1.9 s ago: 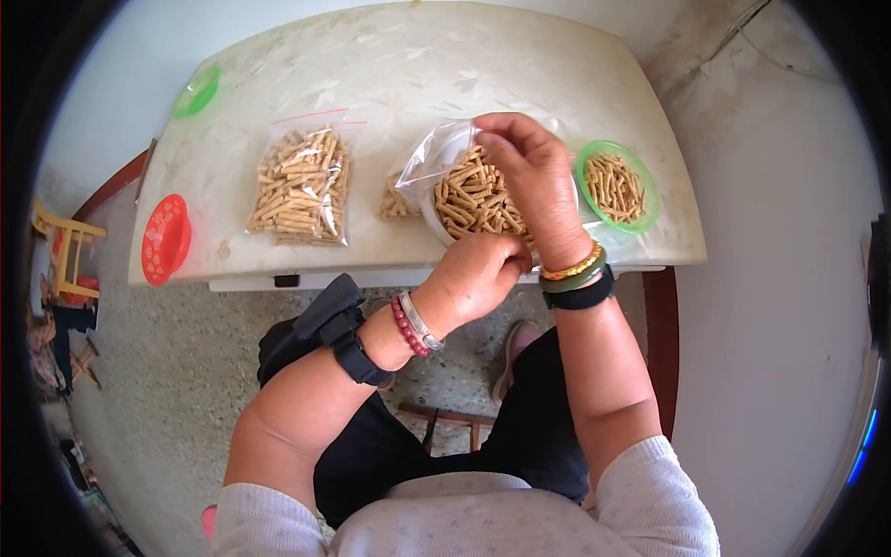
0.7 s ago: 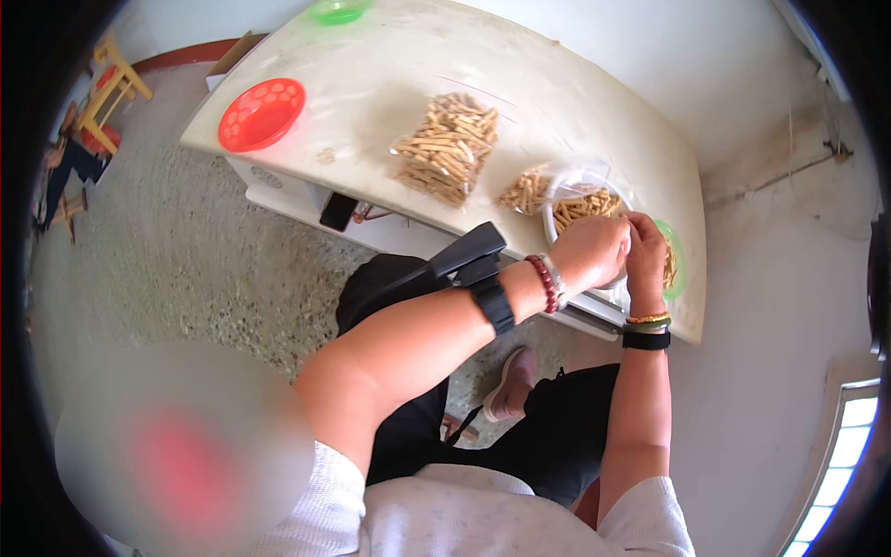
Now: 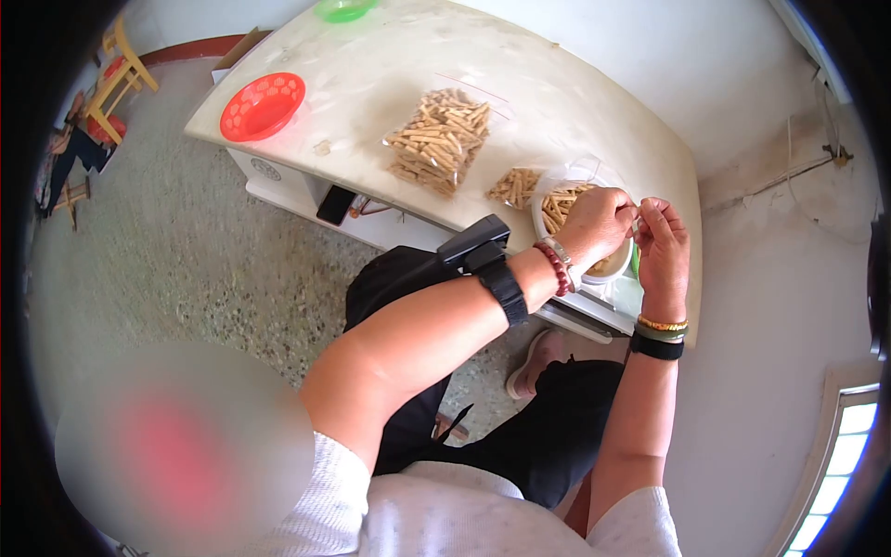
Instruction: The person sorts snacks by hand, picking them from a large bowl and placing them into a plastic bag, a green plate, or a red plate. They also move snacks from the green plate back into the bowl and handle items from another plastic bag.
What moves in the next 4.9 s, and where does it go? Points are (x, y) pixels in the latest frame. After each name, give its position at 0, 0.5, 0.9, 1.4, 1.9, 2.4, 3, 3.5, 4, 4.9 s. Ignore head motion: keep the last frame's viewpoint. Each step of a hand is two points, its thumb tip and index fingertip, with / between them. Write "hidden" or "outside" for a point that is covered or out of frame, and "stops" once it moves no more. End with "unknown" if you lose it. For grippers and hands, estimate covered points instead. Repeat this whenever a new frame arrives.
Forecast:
partly filled clear zip bag: (522, 185) (522, 185) (522, 185) (522, 185) (522, 185) (522, 185) (525, 170) (540, 160) (546, 166) (553, 166)
tan snack stick: (636, 217) (656, 225) (646, 231) (622, 201) (618, 205) (610, 178) hidden hidden hidden hidden
left hand: (631, 207)/(628, 221) (645, 228)/(648, 232) (618, 223)/(621, 222) (626, 206)/(627, 206) (622, 208)/(624, 204) (588, 149)/(577, 132) (564, 120)/(558, 120) (566, 109)/(562, 106) (576, 128)/(572, 127) (610, 136)/(606, 127)
right hand: (649, 204)/(643, 207) (669, 224)/(663, 217) (657, 232)/(649, 224) (647, 215)/(640, 208) (632, 213)/(630, 211) (616, 184)/(618, 178) (583, 180)/(578, 164) (595, 168)/(593, 162) (586, 197)/(581, 189) (623, 228)/(622, 225)

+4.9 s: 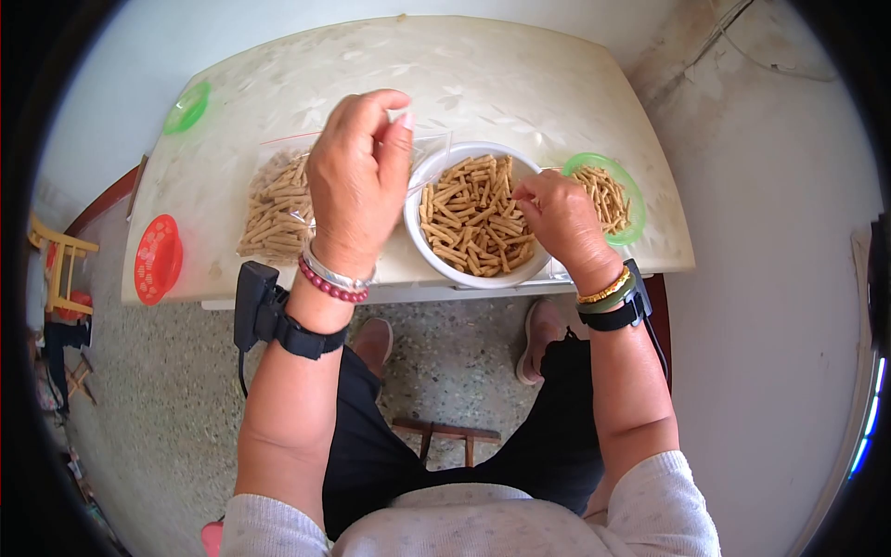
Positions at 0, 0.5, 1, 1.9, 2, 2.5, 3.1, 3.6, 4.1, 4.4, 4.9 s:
tan snack stick: hidden hidden (535, 196) (509, 200) (509, 198) (506, 195) (517, 201) (516, 197) (520, 192) (527, 166) hidden
left hand: (409, 122)/(400, 113) (566, 337)/(579, 324) (511, 216)/(520, 207) (494, 186)/(500, 190) (488, 185)/(495, 186) (487, 190)/(494, 184) (515, 217)/(523, 217) (512, 213)/(528, 212) (517, 223)/(531, 230) (528, 297)/(526, 295) (507, 306)/(506, 308)
right hand: (527, 198)/(525, 195) (512, 209)/(508, 206) (545, 188)/(535, 179) (526, 196)/(523, 174) (533, 192)/(529, 174) (516, 211)/(515, 194) (522, 202)/(523, 198) (523, 203)/(515, 196) (523, 199)/(521, 197) (521, 179)/(524, 174) (437, 163)/(433, 151)

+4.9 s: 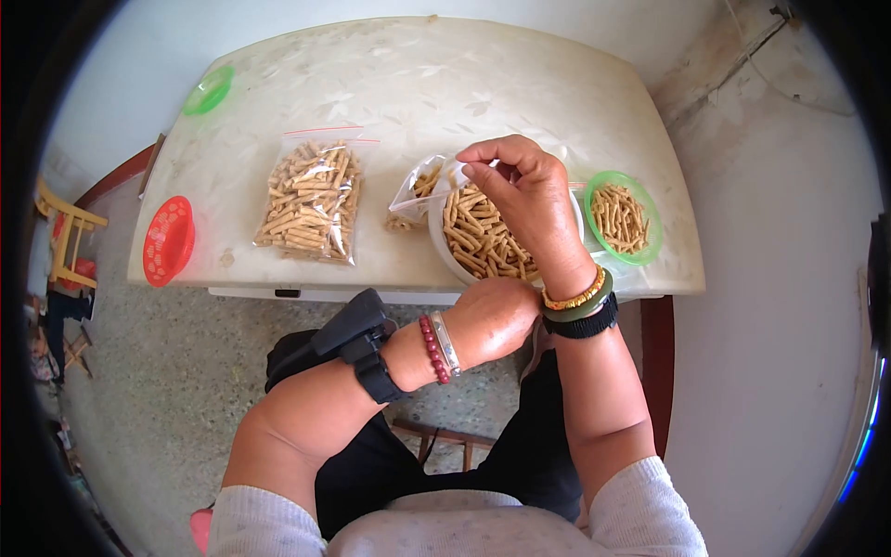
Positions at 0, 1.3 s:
left hand: (526, 319)/(525, 320) (527, 259)/(524, 254)
right hand: (471, 171)/(469, 159) (531, 216)/(533, 210)

